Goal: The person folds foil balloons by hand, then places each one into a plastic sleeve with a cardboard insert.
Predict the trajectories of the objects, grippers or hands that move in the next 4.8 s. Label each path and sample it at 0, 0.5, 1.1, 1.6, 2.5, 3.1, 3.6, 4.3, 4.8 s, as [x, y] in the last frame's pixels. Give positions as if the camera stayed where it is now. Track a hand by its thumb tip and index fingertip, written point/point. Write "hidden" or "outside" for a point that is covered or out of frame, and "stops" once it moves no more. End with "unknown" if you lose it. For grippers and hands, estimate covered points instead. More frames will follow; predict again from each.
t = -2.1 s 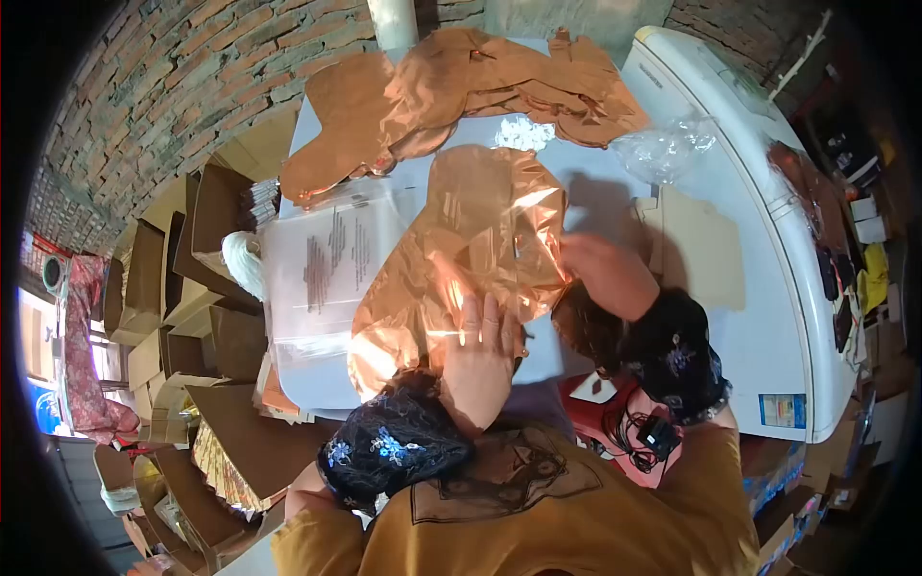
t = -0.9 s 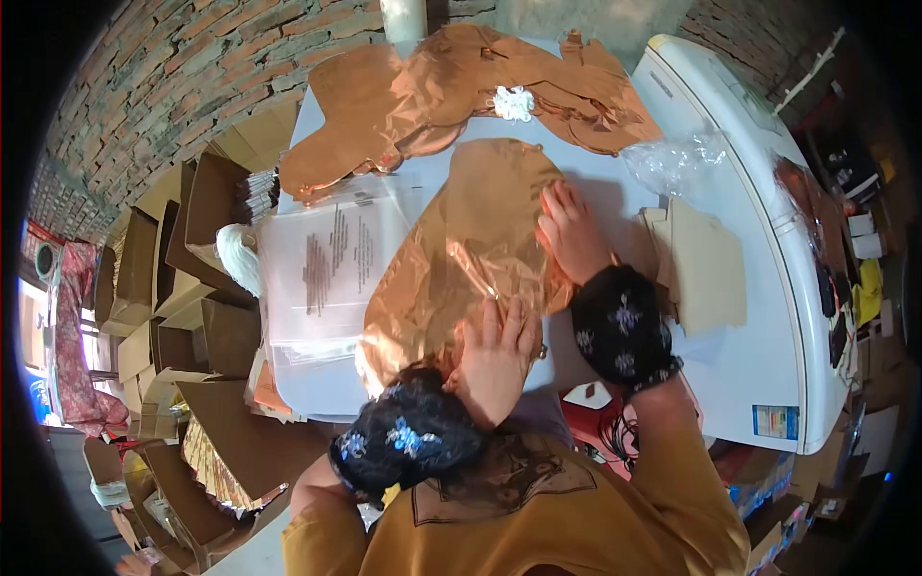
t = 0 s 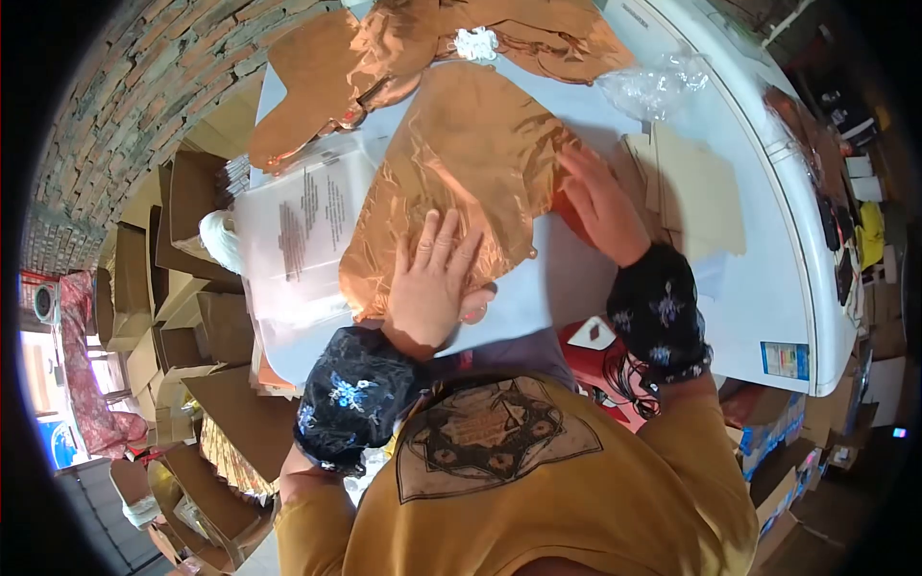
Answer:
left hand: [494, 292]/[474, 228] [508, 293]/[489, 237] [514, 295]/[492, 242] unknown
right hand: [567, 186]/[564, 158] [554, 240]/[554, 202] [555, 242]/[554, 205] [562, 240]/[565, 202] [562, 251]/[566, 212] [562, 44]/[568, 40] [574, 56]/[584, 61] [599, 16]/[604, 18] [623, 60]/[628, 61]

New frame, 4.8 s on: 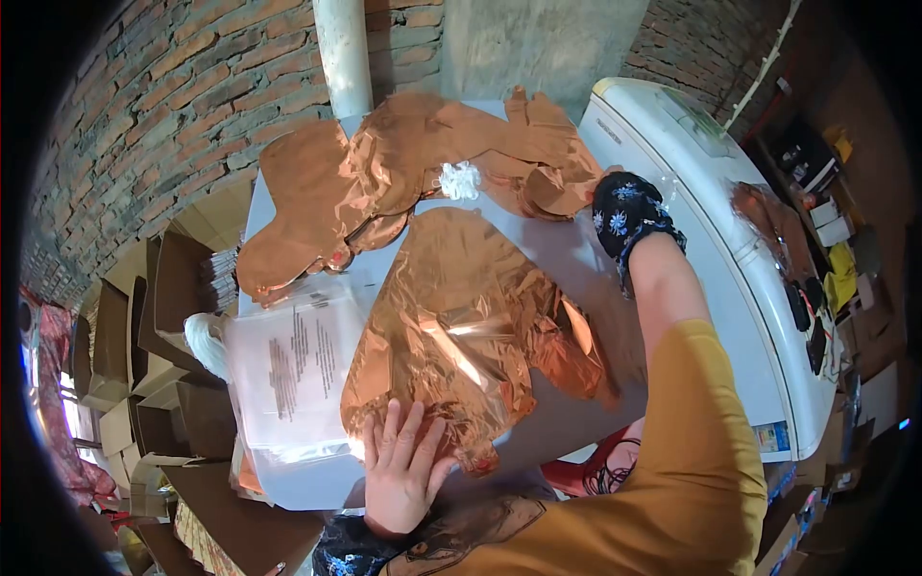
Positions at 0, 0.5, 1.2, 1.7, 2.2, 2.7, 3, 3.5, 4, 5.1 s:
copper foil balloon: [454, 130] [453, 130] [454, 132] [464, 132] [467, 132] [392, 49] [282, 66] [402, 131] [433, 361] [451, 348]
left hand: [451, 461]/[439, 424] [456, 452]/[445, 418] [456, 458]/[447, 422] [568, 179]/[556, 144] [571, 167]/[555, 175] [292, 17]/[289, 3] [74, 243]/[67, 171] outside [439, 473]/[459, 434] [357, 395]/[376, 343]
right hand: [598, 183]/[603, 183] [614, 170]/[619, 167] [598, 164]/[612, 169] [599, 148]/[612, 160] [587, 160]/[600, 163] [606, 165]/[609, 167] [596, 166]/[604, 168] [563, 161]/[524, 197] [521, 251]/[472, 276] [498, 181]/[488, 182]

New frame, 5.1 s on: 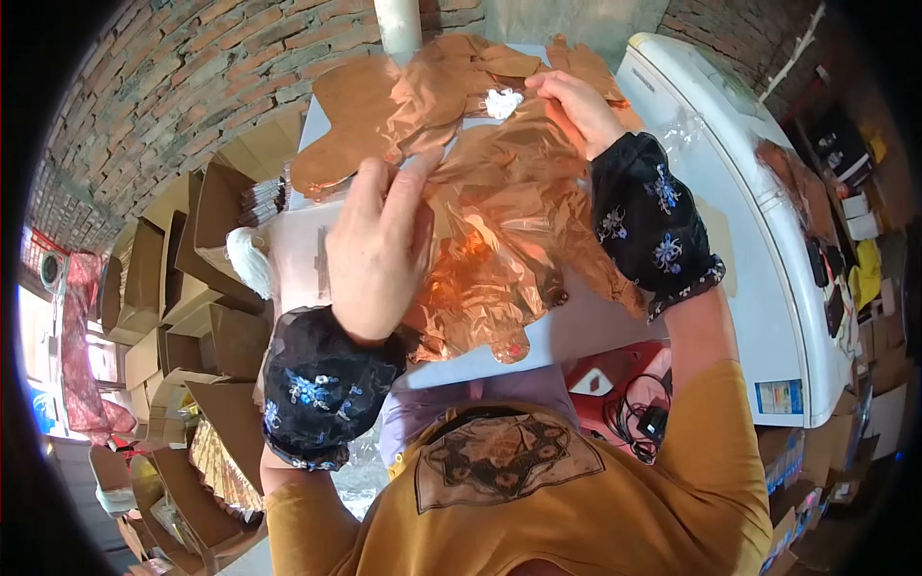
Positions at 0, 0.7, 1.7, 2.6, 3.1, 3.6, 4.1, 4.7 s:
copper foil balloon: [493, 216] [480, 236] [499, 232] [508, 229] [512, 226] [511, 223] [496, 227] [500, 228]
left hand: [413, 212]/[441, 153] [461, 372]/[490, 336] [486, 346]/[491, 318] [525, 332]/[528, 282] [527, 327]/[530, 282] [532, 325]/[535, 284] [413, 220]/[407, 190] [424, 220]/[417, 189]
right hand: [538, 84]/[530, 86] [535, 217]/[532, 219] [544, 234]/[543, 220] [578, 287]/[579, 274] [572, 302]/[574, 288] [575, 264]/[574, 253] [560, 233]/[558, 227] [559, 235]/[553, 225]

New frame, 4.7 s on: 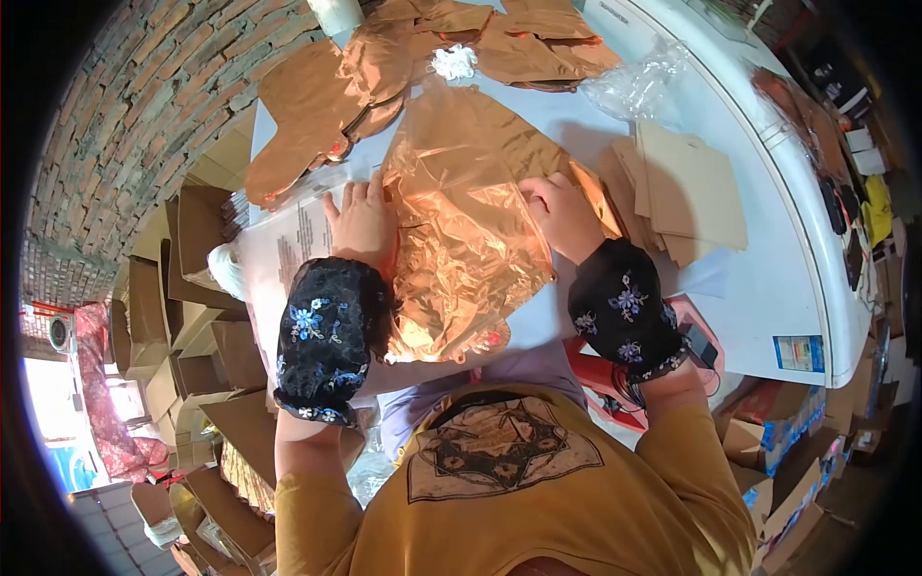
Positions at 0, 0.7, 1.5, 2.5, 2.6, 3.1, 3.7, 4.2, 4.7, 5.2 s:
copper foil balloon: [464, 202] [468, 201] [472, 200] [447, 199] [443, 196] [441, 194] [435, 217] [427, 219] [427, 216] [436, 203]
left hand: [381, 207]/[370, 174] [473, 323]/[455, 260] [487, 309]/[471, 258] [498, 317]/[471, 259] [497, 316]/[470, 260] [499, 316]/[471, 259] [351, 348]/[333, 314] [366, 342]/[380, 357] [375, 348]/[378, 356] [425, 327]/[427, 328]
right hand: [531, 199]/[524, 189] [568, 260]/[559, 250] [562, 277]/[559, 262] [478, 229]/[473, 204] [475, 228]/[471, 205] [468, 226]/[460, 199] stops

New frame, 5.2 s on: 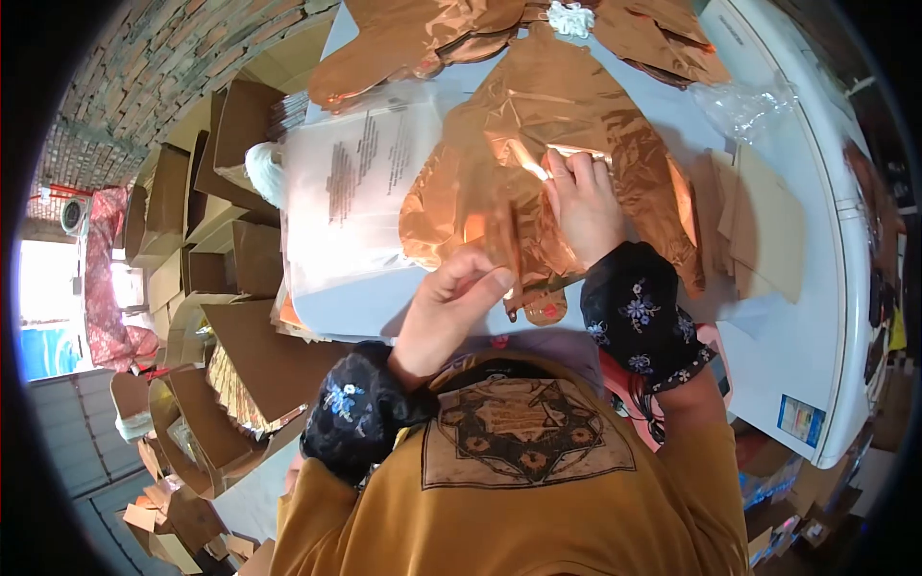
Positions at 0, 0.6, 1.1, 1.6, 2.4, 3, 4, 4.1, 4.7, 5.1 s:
left hand: [489, 279]/[491, 281] [496, 257]/[507, 228] [526, 262]/[548, 234] [523, 241]/[537, 194] [555, 270]/[543, 214] [558, 276]/[556, 220] [556, 274]/[554, 220] [556, 274]/[554, 221] [412, 222]/[379, 186] [422, 218]/[408, 187]
right hand: [550, 190]/[554, 155] [540, 196]/[545, 159] [598, 175]/[560, 161] [581, 193]/[559, 167] [592, 183]/[568, 164] [548, 190]/[549, 165] [561, 212]/[559, 193] stops

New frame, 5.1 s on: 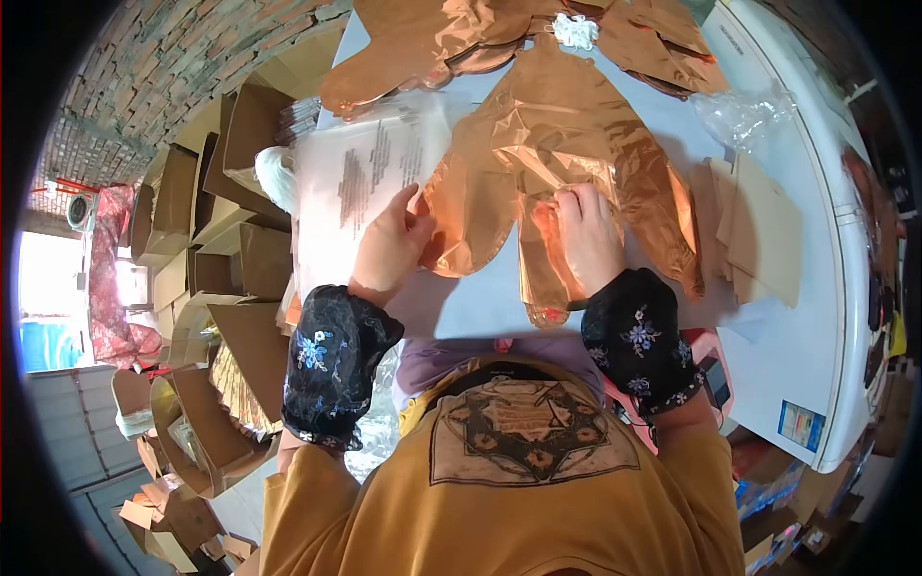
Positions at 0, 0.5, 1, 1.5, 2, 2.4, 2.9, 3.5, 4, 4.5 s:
copper foil balloon: [550, 156] [543, 153] [572, 150] [581, 148] [585, 146] [584, 148] [588, 153] stops
left hand: [432, 223]/[418, 194] [425, 277]/[411, 240] [527, 275]/[537, 232] [535, 197]/[525, 154] [551, 166]/[526, 128] [553, 172]/[537, 137] [552, 181]/[550, 153] [548, 196]/[548, 158] [559, 200]/[556, 161] [564, 206]/[560, 165]
right hand: [564, 217]/[559, 200] [565, 219]/[560, 197] [565, 223]/[561, 201] [558, 228]/[569, 191] [555, 231]/[559, 190] [558, 231]/[563, 199] [559, 223]/[568, 200] [576, 219]/[574, 195] [609, 219]/[607, 202] [608, 219]/[607, 205]

